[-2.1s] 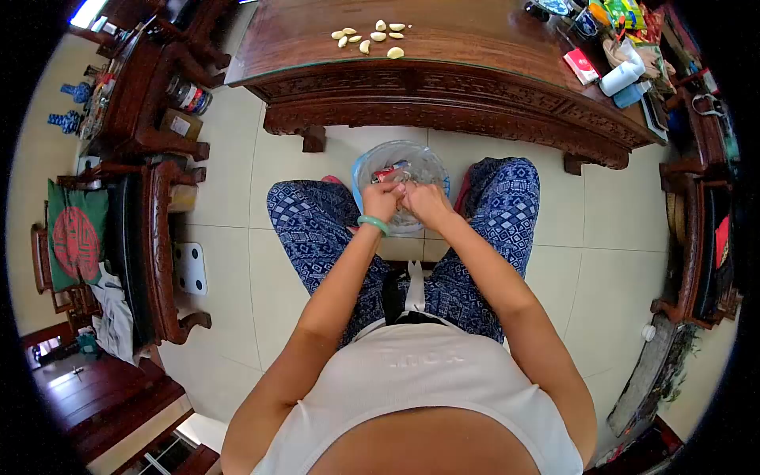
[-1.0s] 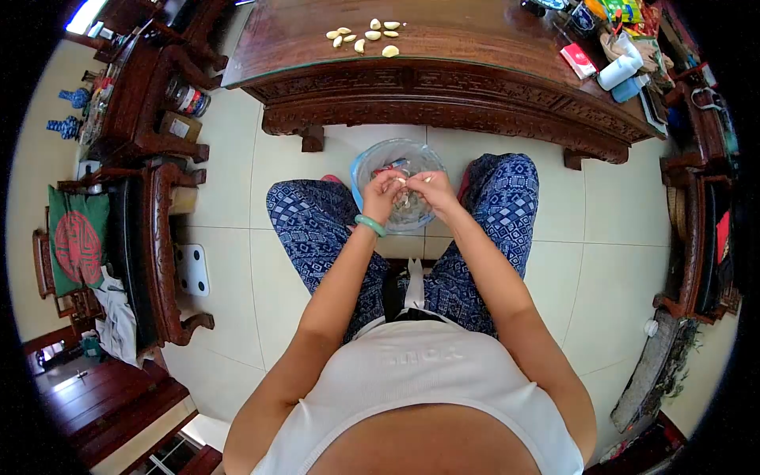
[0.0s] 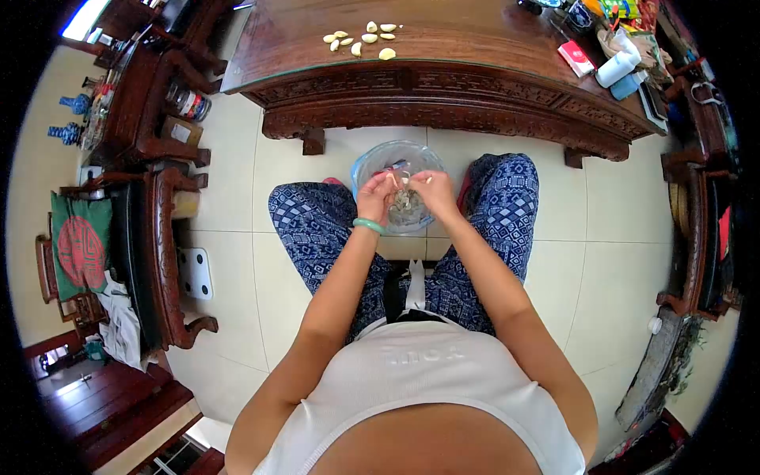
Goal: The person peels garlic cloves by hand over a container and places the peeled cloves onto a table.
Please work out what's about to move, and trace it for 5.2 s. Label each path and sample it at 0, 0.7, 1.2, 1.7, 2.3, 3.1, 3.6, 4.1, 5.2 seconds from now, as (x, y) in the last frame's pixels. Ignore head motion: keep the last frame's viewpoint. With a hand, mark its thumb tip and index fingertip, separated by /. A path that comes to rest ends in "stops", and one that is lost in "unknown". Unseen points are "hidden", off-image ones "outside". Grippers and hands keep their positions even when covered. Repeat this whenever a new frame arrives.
left hand: (389, 176)/(393, 173) (402, 182)/(397, 175) (388, 175)/(393, 172) (396, 179)/(398, 175) (399, 182)/(406, 178) (396, 191)/(392, 184) (400, 188)/(397, 183) (392, 185)/(393, 178) (385, 177)/(387, 173)

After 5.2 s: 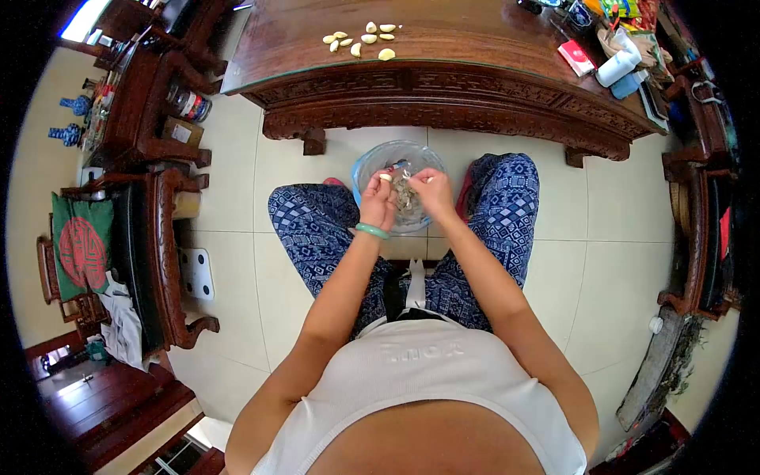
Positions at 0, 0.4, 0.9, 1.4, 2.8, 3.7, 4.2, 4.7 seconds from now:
small garlic clove: (386, 177) (393, 177) (393, 178) (344, 52) (346, 41) stops
slender garlic clove: hidden hidden hidden (412, 172) (396, 180) (394, 183) (400, 176) (393, 175)
left hand: (385, 178)/(387, 173) (395, 180)/(395, 172) (393, 181)/(393, 173) (348, 54)/(337, 50) (398, 183)/(397, 178) (377, 171)/(392, 167) (397, 179)/(402, 173) (398, 179)/(397, 176)
right hand: (409, 179)/(414, 182) (405, 178)/(406, 174) (405, 179)/(406, 178) (406, 177)/(401, 166) (405, 185)/(407, 181) (394, 190)/(397, 181) (406, 180)/(407, 180) (409, 177)/(408, 176)

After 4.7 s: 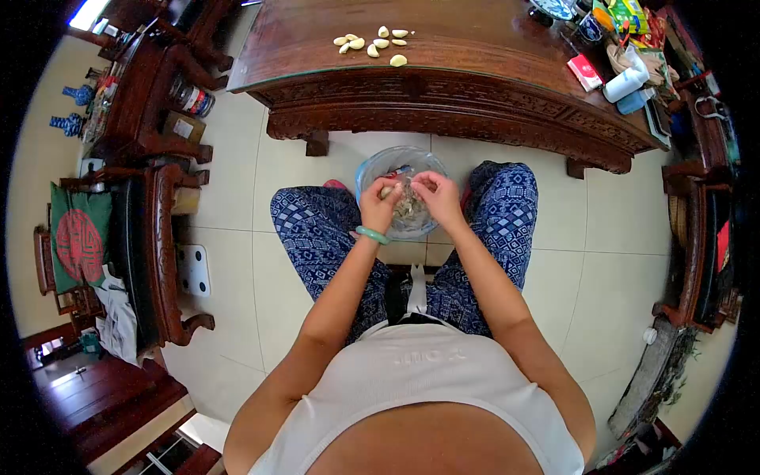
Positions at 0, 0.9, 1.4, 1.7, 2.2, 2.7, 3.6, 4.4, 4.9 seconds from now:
slender garlic clove: (398, 182) (406, 185) (408, 184) (410, 187) (411, 193) (408, 183) (405, 184) (406, 180) (400, 179)

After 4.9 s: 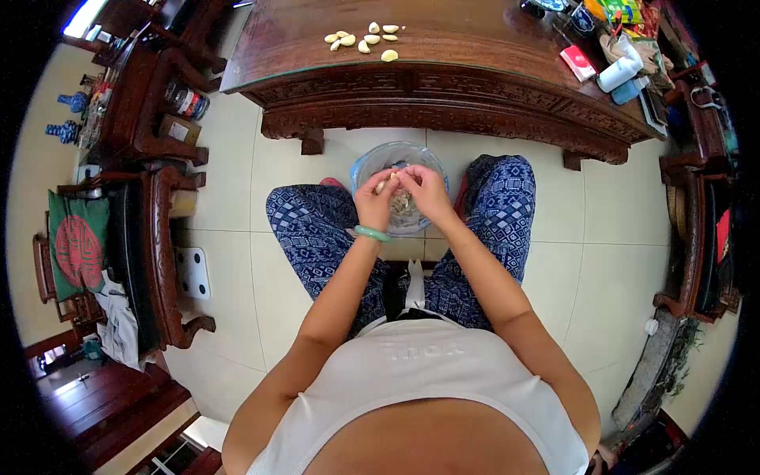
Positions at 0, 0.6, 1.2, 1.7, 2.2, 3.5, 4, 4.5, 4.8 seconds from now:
left hand: (396, 177)/(397, 170) (386, 176)/(387, 169) (396, 181)/(396, 172) (390, 183)/(396, 179) (391, 179)/(394, 168) (379, 173)/(385, 168) (384, 177)/(386, 172) (395, 182)/(390, 176) (401, 186)/(396, 179)
right hand: (401, 174)/(400, 177) (403, 180)/(402, 176) (402, 188)/(413, 187) (410, 178)/(411, 175) (398, 182)/(400, 176) (404, 180)/(402, 175) (399, 182)/(398, 182) (402, 179)/(409, 182) (403, 177)/(408, 184)

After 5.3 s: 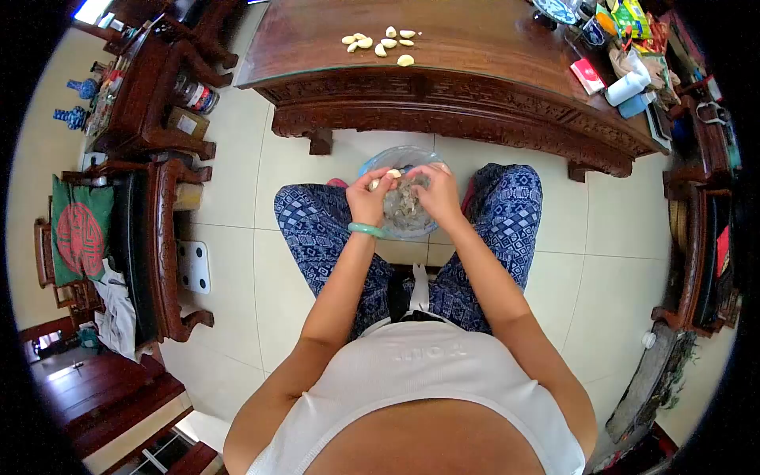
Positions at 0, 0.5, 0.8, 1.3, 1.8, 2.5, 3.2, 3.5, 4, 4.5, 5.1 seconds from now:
slender garlic clove: (394, 173) (421, 110) (431, 50) stops
plump garlic clove: (374, 184) (387, 181) (385, 173) (400, 170) (402, 174) (410, 186) (399, 179) (399, 176) (406, 179) stops
left hand: (390, 175)/(390, 169) (381, 171)/(390, 160) (374, 170)/(387, 154) (391, 168)/(400, 159) (400, 178)/(403, 163) (402, 185)/(410, 174) (392, 179)/(397, 172) (395, 179)/(397, 173) (402, 182)/(402, 172) (400, 176)/(403, 164) (403, 174)/(407, 164)
right hand: (412, 178)/(412, 167) (428, 113)/(426, 108) (434, 52)/(439, 45) (412, 172)/(410, 168) (413, 181)/(414, 174) (417, 193)/(415, 205) (417, 182)/(415, 178) (409, 179)/(406, 179) (415, 176)/(410, 173) (423, 181)/(420, 179) (421, 188)/(422, 183)

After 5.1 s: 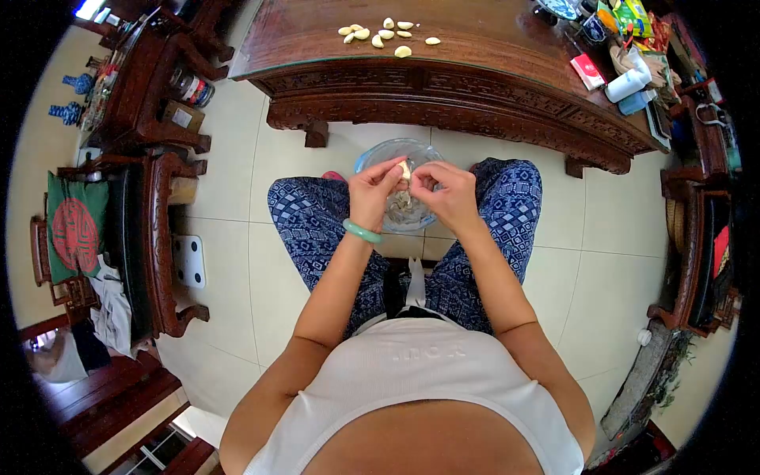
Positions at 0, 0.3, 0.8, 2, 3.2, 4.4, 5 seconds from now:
right hand: (417, 181)/(419, 176) (420, 173)/(422, 170) (417, 171)/(419, 168) (410, 176)/(412, 175) (401, 178)/(404, 171) (405, 175)/(408, 171) (412, 175)/(413, 172)

